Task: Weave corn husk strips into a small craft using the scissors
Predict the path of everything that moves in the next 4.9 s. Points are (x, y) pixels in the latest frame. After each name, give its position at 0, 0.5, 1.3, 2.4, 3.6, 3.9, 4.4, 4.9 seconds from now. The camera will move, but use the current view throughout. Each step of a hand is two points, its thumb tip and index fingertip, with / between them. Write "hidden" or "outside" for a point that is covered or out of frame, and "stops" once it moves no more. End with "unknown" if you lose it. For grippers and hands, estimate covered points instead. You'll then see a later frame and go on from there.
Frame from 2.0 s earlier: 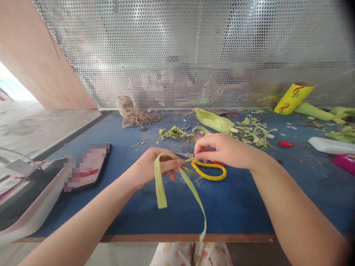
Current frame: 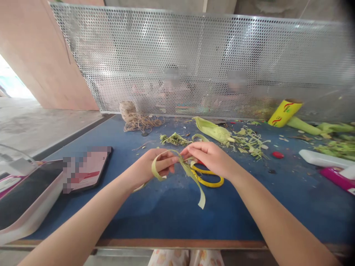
bunch of pale green corn husk strips: (181, 158) (183, 164) (178, 165) (180, 160) (174, 151) (174, 153) (174, 154) (172, 148)
left hand: (181, 160)/(174, 170) (186, 164)/(183, 169) (185, 167)/(176, 148) (162, 140)/(168, 151) (175, 146)/(176, 145) (174, 146)/(177, 147) (176, 148)/(176, 146) (171, 144)/(172, 144)
right hand: (188, 150)/(182, 157) (187, 161)/(188, 165) (179, 170)/(181, 168) (182, 166)/(185, 168) (180, 159)/(186, 163) (181, 162)/(188, 167) (183, 161)/(186, 168) (189, 156)/(192, 164)

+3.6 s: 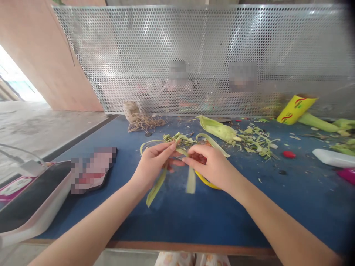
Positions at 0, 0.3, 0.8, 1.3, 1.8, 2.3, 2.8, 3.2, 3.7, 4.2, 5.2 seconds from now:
bunch of pale green corn husk strips: (177, 152) (177, 154) (178, 155) (176, 149) (178, 147) (177, 150) (179, 153) (184, 153) (182, 157) (186, 160) (184, 160)
left hand: (179, 147)/(180, 145) (177, 146)/(180, 148) (180, 148)/(180, 146) (175, 145)/(175, 144) (176, 145)/(181, 142) (179, 148)/(183, 145) (179, 147)/(183, 151) (185, 157)/(188, 151) (186, 158)/(185, 159) (184, 160)/(187, 164) (179, 163)/(185, 145)
right hand: (184, 160)/(190, 164) (185, 163)/(193, 169) (187, 162)/(191, 170) (193, 157)/(197, 166) (188, 160)/(187, 164) (188, 158)/(183, 153) (192, 158)/(187, 148) (195, 156)/(193, 152) (184, 162)/(183, 154) (189, 157)/(191, 154) (186, 158)/(187, 155)

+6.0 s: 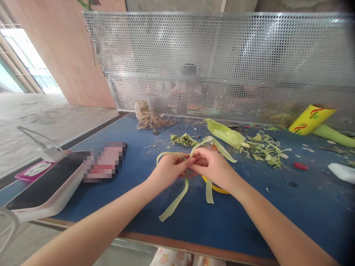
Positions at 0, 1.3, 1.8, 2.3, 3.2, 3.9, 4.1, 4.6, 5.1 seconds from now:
bunch of pale green corn husk strips: (190, 159) (186, 158) (193, 158) (195, 159) (190, 160) (190, 159) (189, 159) (189, 156) (187, 152)
left hand: (196, 159)/(196, 166) (194, 157)/(192, 161) (195, 155)/(198, 161) (199, 164)/(192, 163) (190, 159)/(179, 151) (191, 154)/(195, 157) (195, 163)/(194, 154) (189, 152)/(192, 149) (188, 150)/(188, 153)
right hand: (190, 167)/(191, 163) (199, 160)/(196, 156) (198, 151)/(195, 161) (197, 154)/(197, 155) (197, 160)/(188, 151) (203, 167)/(199, 157) (202, 164)/(198, 153) (201, 155)/(199, 144) (198, 157)/(198, 152)

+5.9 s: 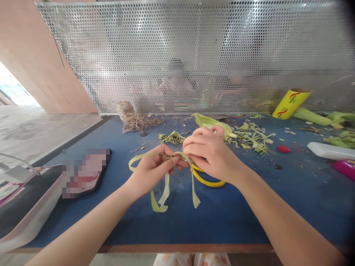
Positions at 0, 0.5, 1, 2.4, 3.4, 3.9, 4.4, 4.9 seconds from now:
bunch of pale green corn husk strips: (172, 157) (174, 157) (175, 156) (180, 156) (174, 158) (171, 155) (173, 154) (174, 156)
left hand: (180, 158)/(173, 162) (179, 161)/(175, 163) (178, 159)/(175, 170) (180, 157)/(181, 150) (175, 149)/(170, 156) (176, 151)/(171, 146) (176, 155)/(173, 152) (178, 154)/(160, 154)
right hand: (189, 150)/(188, 159) (183, 158)/(183, 161) (184, 153)/(190, 159) (179, 162)/(190, 170) (174, 159)/(179, 161) (175, 156)/(173, 140) (178, 157)/(178, 152) (176, 158)/(171, 150)

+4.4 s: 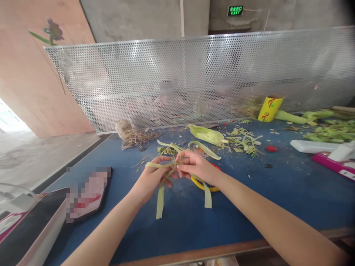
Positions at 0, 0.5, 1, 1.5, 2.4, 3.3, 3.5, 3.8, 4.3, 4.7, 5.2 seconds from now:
bunch of pale green corn husk strips: (173, 165) (174, 166) (174, 168) (177, 168) (177, 164) (177, 163) (177, 164) (170, 162) (166, 161) (167, 164) (177, 165)
left hand: (176, 165)/(173, 162) (177, 164)/(162, 166) (176, 165)/(164, 169) (180, 173)/(179, 158) (180, 166)/(178, 157) (181, 164)/(177, 165) (180, 164)/(176, 166) (173, 159)/(171, 160) (167, 155)/(167, 156) (169, 156)/(170, 157) (176, 164)/(174, 162)
right hand: (178, 167)/(177, 162) (176, 168)/(171, 161) (178, 169)/(170, 166) (179, 167)/(180, 166) (178, 160)/(178, 171) (179, 157)/(182, 161) (180, 156)/(183, 161) (180, 162)/(184, 165) (179, 178)/(173, 180) (173, 185)/(168, 191) (181, 156)/(183, 159)

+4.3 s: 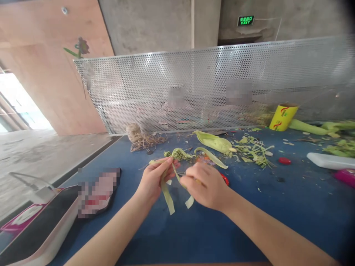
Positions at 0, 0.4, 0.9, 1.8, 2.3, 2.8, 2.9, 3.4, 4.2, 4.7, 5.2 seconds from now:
bunch of pale green corn husk strips: (172, 166) (173, 169) (183, 171) (187, 170) (178, 164) (180, 169) (180, 168) (185, 170) (185, 176) (186, 183) (189, 188)
left hand: (174, 160)/(174, 161) (176, 161)/(177, 163) (182, 169)/(181, 168) (187, 175)/(185, 170) (175, 164)/(172, 161) (178, 167)/(176, 164) (181, 169)/(178, 165) (187, 177)/(188, 173) (187, 182)/(187, 182) (191, 191)/(192, 192) (192, 196)/(195, 198)
right hand: (185, 184)/(179, 185) (178, 191)/(173, 196) (188, 162)/(190, 165) (190, 164)/(197, 164) (190, 165)/(212, 139) (189, 172)/(183, 168) (188, 175)/(180, 174) (188, 168)/(188, 170) (190, 167)/(190, 163) (195, 176)/(185, 166) (189, 182)/(182, 169)

